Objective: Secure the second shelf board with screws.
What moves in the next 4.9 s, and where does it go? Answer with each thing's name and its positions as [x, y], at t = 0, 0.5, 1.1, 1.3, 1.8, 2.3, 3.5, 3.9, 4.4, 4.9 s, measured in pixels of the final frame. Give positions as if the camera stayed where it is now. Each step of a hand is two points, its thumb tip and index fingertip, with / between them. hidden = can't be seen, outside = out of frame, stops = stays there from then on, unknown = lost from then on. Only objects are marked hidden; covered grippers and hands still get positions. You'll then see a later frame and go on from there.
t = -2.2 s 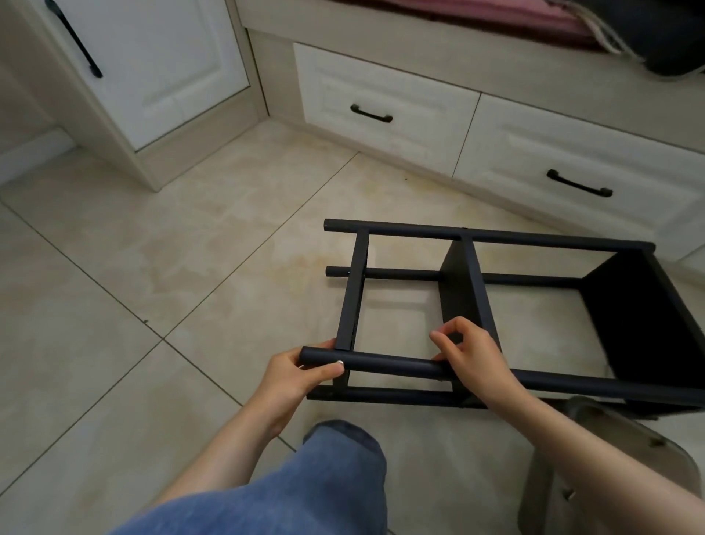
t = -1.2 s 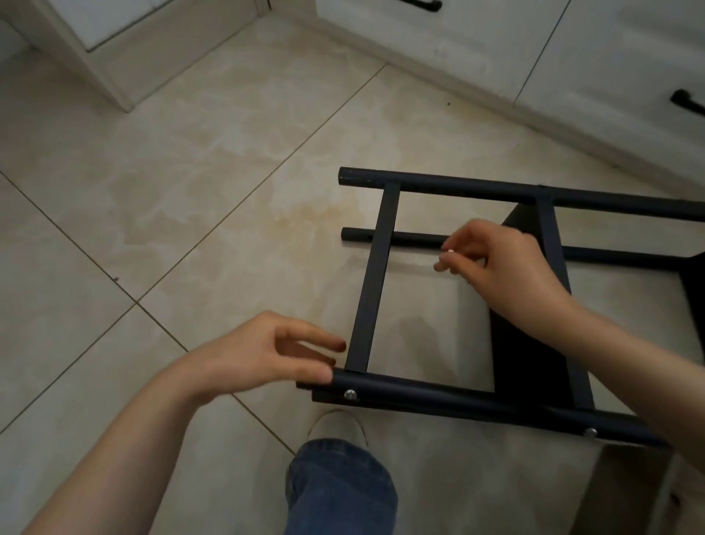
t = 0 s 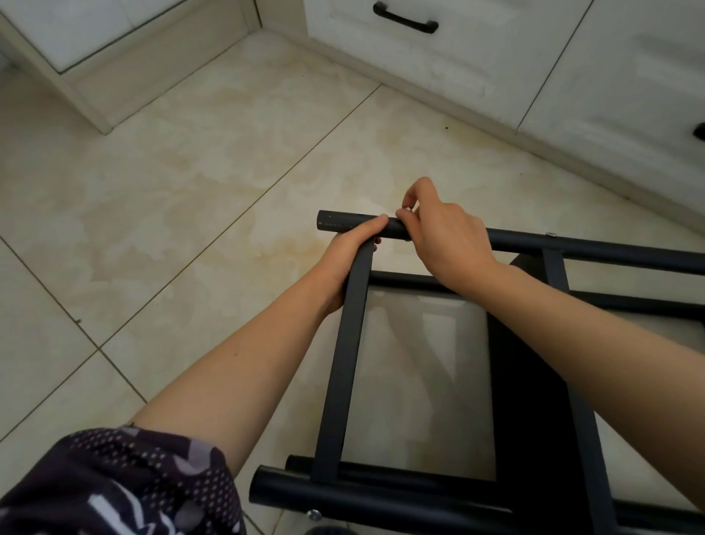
black three-tier shelf rack: [540, 381] [539, 384] [544, 399] [544, 383] [550, 399] [538, 393] [546, 404] [546, 410] [544, 406] [545, 400]
small metal nut: [408, 210] [400, 249] [390, 307] [386, 329] [371, 421] hidden hidden hidden [353, 443] hidden
left hand: [388, 218]/[387, 237] [381, 221]/[378, 241] [375, 282]/[358, 237] [371, 386]/[340, 289] outside/[345, 353] outside/[338, 367] [356, 384]/[336, 298] [368, 496]/[349, 349] outside/[347, 398] [338, 530]/[344, 404]
right hand: [403, 203]/[410, 205] [402, 204]/[410, 206] [402, 238]/[402, 239] [384, 333]/[380, 327] [369, 418]/[363, 416] [382, 343]/[377, 341] [402, 223]/[396, 226] [400, 238]/[394, 238] [353, 438]/[344, 433] [336, 475]/[334, 486]

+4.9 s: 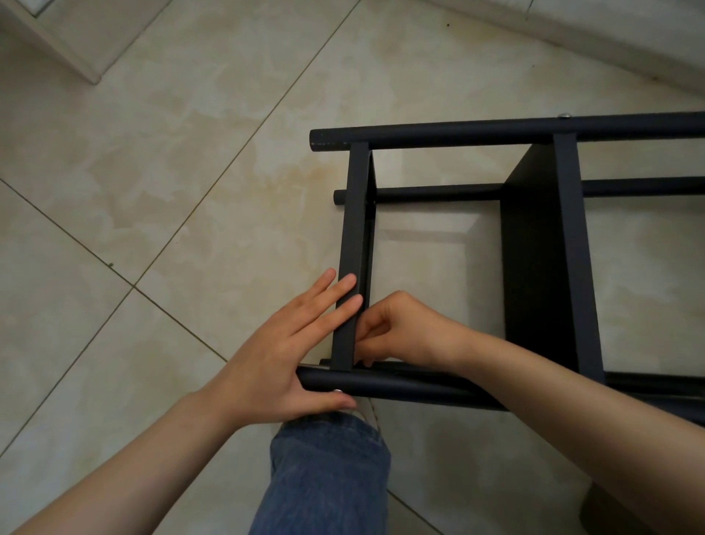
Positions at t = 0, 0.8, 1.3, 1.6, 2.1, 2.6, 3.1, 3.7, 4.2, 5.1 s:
right hand: [356, 356]/[354, 360] [346, 359]/[343, 367] [346, 358]/[348, 367] [348, 358]/[344, 367] [345, 360]/[346, 368] [346, 360]/[337, 367] [350, 357]/[346, 361] [341, 357]/[345, 370] [341, 352]/[345, 366] [350, 362]/[347, 368]

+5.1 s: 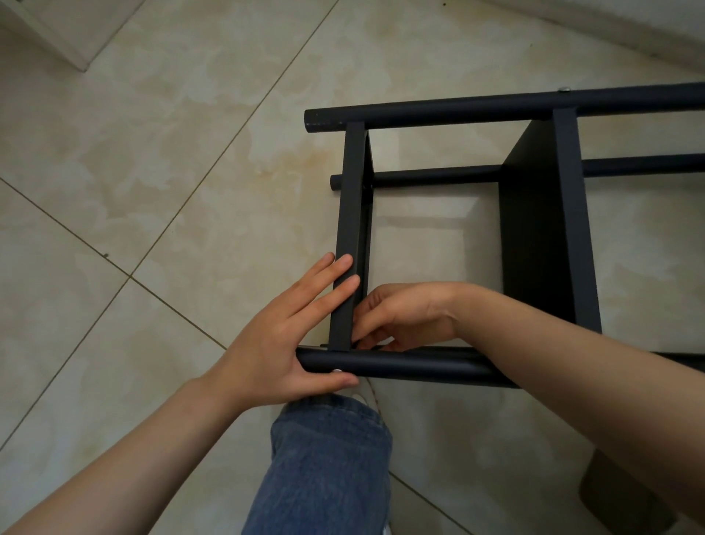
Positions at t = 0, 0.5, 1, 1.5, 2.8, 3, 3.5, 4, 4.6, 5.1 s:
black three-tier shelf rack: [548, 238] [543, 250] [546, 265] [549, 254] outside outside hidden hidden hidden hidden
left hand: [362, 369]/[354, 274] [360, 368]/[352, 272] [360, 374]/[350, 278] [364, 362]/[332, 312] [399, 241]/[359, 175] outside unknown
right hand: [350, 343]/[346, 349] [350, 340]/[343, 351] [347, 343]/[341, 357] [360, 338]/[352, 348] [563, 300]/[482, 261] [678, 191]/[580, 117] unknown

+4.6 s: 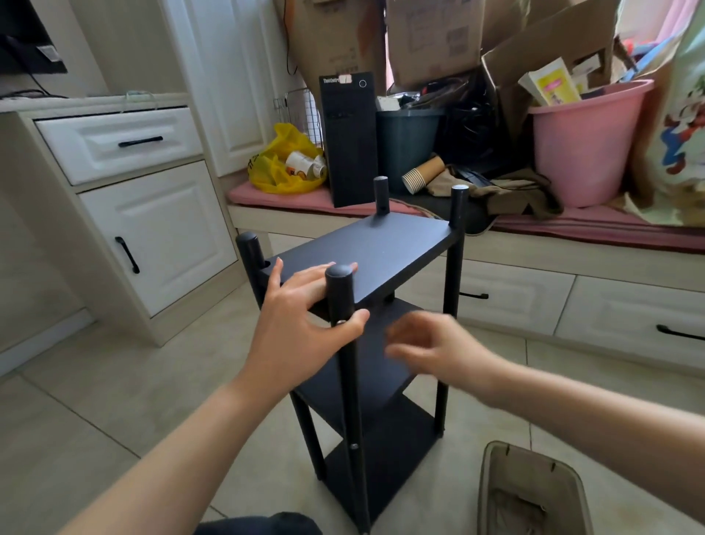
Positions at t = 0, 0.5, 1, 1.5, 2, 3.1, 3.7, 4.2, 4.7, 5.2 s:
black three-tier shelf rack: [361, 366] [373, 362] [379, 348] [398, 347] [418, 346] [432, 349] [445, 357] [453, 359] [458, 353] [462, 349]
left hand: [366, 311]/[363, 273] [330, 312]/[331, 266] [291, 281]/[275, 257] [300, 258]/[290, 247] [442, 291]/[442, 288] [485, 293]/[495, 285] [490, 294]/[508, 291] [492, 296]/[511, 292] [489, 295]/[509, 293] [486, 295]/[506, 293]
right hand: [382, 351]/[385, 337] [455, 275]/[459, 261] [467, 295]/[470, 282] [481, 320]/[480, 308] [487, 323]/[486, 311] [495, 326]/[494, 322] [493, 497]/[507, 498] outside outside/[502, 534] outside

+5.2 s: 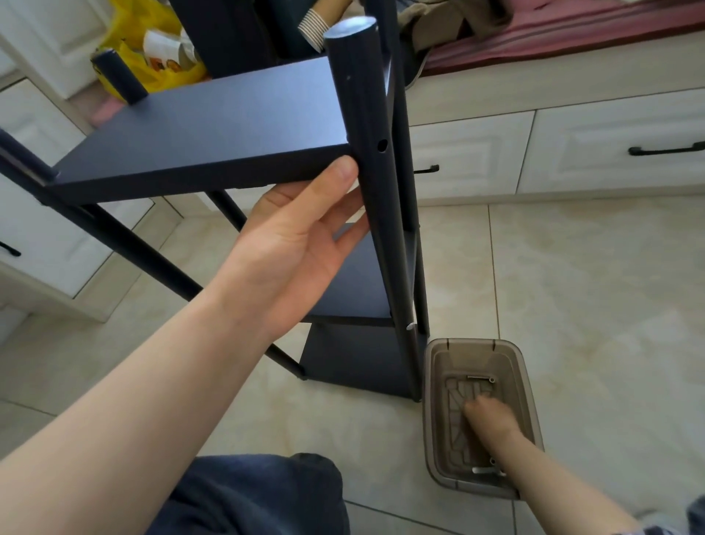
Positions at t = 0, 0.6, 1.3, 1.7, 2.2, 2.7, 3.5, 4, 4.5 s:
black three-tier shelf rack: [325, 276] [290, 283] [267, 288] [271, 283] [272, 279] [279, 279] stops
silver screw: hidden hidden [408, 306] [412, 203] [414, 147] [402, 149] [385, 140] [385, 145] [381, 146]
right hand: [478, 413]/[473, 409] [453, 380]/[454, 378] [424, 305]/[415, 303] [436, 223]/[433, 205] [438, 170]/[444, 154] [404, 176]/[415, 153] [383, 165]/[396, 142] [384, 173]/[393, 148] [376, 161]/[391, 149]

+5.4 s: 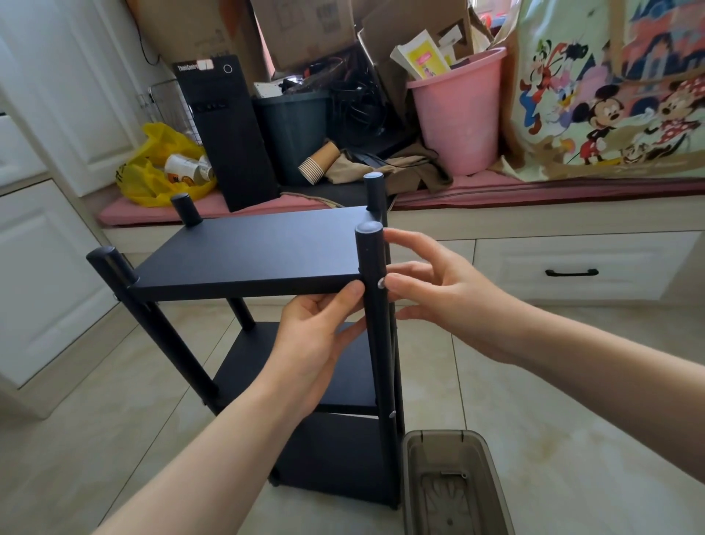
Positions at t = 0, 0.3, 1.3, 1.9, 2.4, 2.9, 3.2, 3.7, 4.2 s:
black three-tier shelf rack: [305, 367] [315, 368] [323, 365] [318, 368] [326, 373] [348, 369] [350, 368] [345, 369] [314, 376]
left hand: [356, 287]/[366, 276] [354, 287]/[354, 307] [391, 276]/[377, 242] [387, 283]/[372, 251] [386, 281]/[375, 249] [378, 272]/[359, 266] [376, 272]/[352, 272] [377, 273]/[357, 261] [384, 274]/[365, 248]
right hand: [384, 279]/[372, 239] [382, 280]/[372, 246] [375, 244]/[354, 267] [387, 259]/[367, 270] [434, 373]/[430, 383] [453, 497]/[447, 497] [460, 531]/[449, 523] [462, 528]/[456, 531] [437, 408]/[426, 430]

